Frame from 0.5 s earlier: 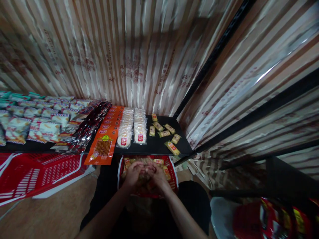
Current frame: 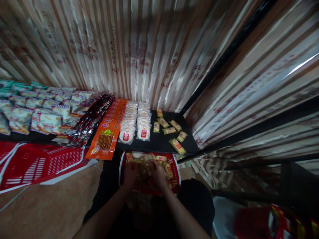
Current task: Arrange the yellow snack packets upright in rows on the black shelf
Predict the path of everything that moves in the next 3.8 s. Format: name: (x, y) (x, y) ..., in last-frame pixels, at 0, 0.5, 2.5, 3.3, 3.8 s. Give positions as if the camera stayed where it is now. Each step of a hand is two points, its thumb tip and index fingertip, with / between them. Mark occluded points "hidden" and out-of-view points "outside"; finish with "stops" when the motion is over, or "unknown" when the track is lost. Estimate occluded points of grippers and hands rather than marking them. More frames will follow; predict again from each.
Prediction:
white rice cracker packet: hidden hidden (150, 197) (149, 153) (145, 140)
left hand: (136, 166)/(136, 163) (138, 158)/(136, 156) (148, 188)/(147, 176) (143, 158)/(142, 150) (141, 153)/(143, 141)
right hand: (152, 164)/(149, 161) (144, 155)/(141, 155) (156, 185)/(155, 179) (154, 154)/(154, 151) (150, 140)/(150, 138)

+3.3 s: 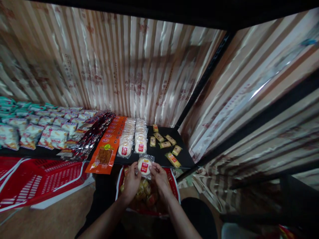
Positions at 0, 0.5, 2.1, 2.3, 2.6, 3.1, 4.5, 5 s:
white rice cracker packet: (145, 167) (141, 154) (139, 148) stops
white rice cracker packet: hidden hidden hidden hidden hidden hidden (143, 169) (141, 156)
left hand: (139, 171)/(139, 164) (137, 166)/(139, 155) (139, 172)/(141, 166) (138, 186)/(142, 181) (141, 181)/(145, 178) (143, 176)/(145, 177) (137, 171)/(139, 169) (136, 165)/(135, 155)
right hand: (149, 166)/(149, 164) (145, 153)/(146, 152) (148, 160)/(149, 157) (153, 176)/(151, 176) (153, 178)/(150, 176) (153, 179)/(151, 179) (148, 171)/(148, 170) (145, 157)/(145, 157)

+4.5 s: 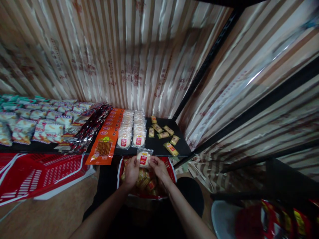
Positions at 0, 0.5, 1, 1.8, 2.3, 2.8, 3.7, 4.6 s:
white rice cracker packet: (144, 159) (141, 146) (139, 142) stops
white rice cracker packet: hidden hidden hidden hidden hidden hidden (147, 170) (125, 147)
left hand: (138, 160)/(139, 158) (137, 155)/(136, 146) (138, 154)/(139, 145) (139, 155)/(140, 145) (144, 167)/(147, 166) (143, 167)/(146, 167) (142, 170)/(142, 169) (123, 152)/(120, 144)
right hand: (149, 160)/(148, 159) (145, 147)/(145, 147) (145, 143)/(144, 143) (147, 144)/(147, 142) (150, 169)/(148, 168) (151, 168)/(150, 167) unknown

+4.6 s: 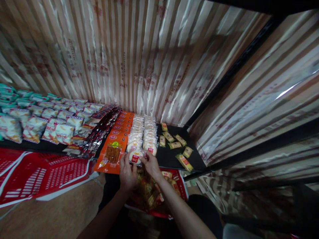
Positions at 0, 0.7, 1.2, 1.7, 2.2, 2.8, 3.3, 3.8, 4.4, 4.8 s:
white rice cracker packet: (136, 157) (133, 152) (135, 150) stops
white rice cracker packet: hidden hidden hidden hidden hidden hidden (157, 175) (161, 185) (157, 175) (152, 160)
left hand: (134, 163)/(130, 153) (135, 155)/(129, 146) (135, 155)/(131, 144) (137, 154)/(131, 144) (144, 175)/(146, 167) (148, 184)/(151, 181) (150, 179)/(153, 178) (154, 189)/(154, 184) (151, 180)/(151, 177) (143, 166)/(142, 159)
right hand: (140, 157)/(141, 157) (142, 152)/(142, 146) (149, 152)/(157, 143) (148, 152)/(156, 144) (161, 178)/(159, 174) (155, 178)/(153, 174) (163, 179)/(163, 176) (169, 191)/(167, 189) (162, 178)/(161, 175) (157, 161)/(156, 157)

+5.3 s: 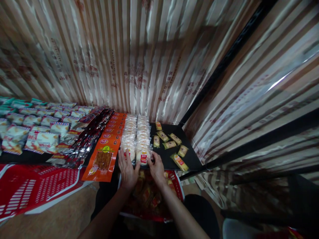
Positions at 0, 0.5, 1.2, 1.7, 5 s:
left hand: (139, 161)/(128, 150) (142, 158)/(130, 147) (140, 157)/(131, 146) (123, 137)/(120, 133) (125, 134)/(122, 129)
right hand: (149, 158)/(150, 153) (147, 158)/(149, 155) (148, 147)/(151, 142) (158, 137)/(155, 134) (158, 140)/(158, 135)

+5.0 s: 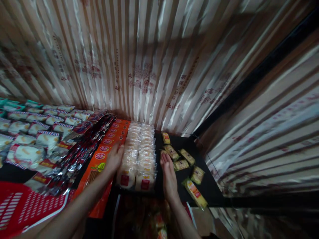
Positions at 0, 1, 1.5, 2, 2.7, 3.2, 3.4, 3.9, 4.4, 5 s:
left hand: (124, 151)/(122, 143) (137, 186)/(130, 171) (147, 187)/(143, 171) (149, 186)/(143, 170) (148, 184)/(142, 169) (145, 183)/(141, 169) (146, 183)/(141, 170) (146, 184)/(142, 169) stops
right hand: (166, 163)/(166, 153) (144, 181)/(155, 167) (161, 152)/(160, 145) unknown

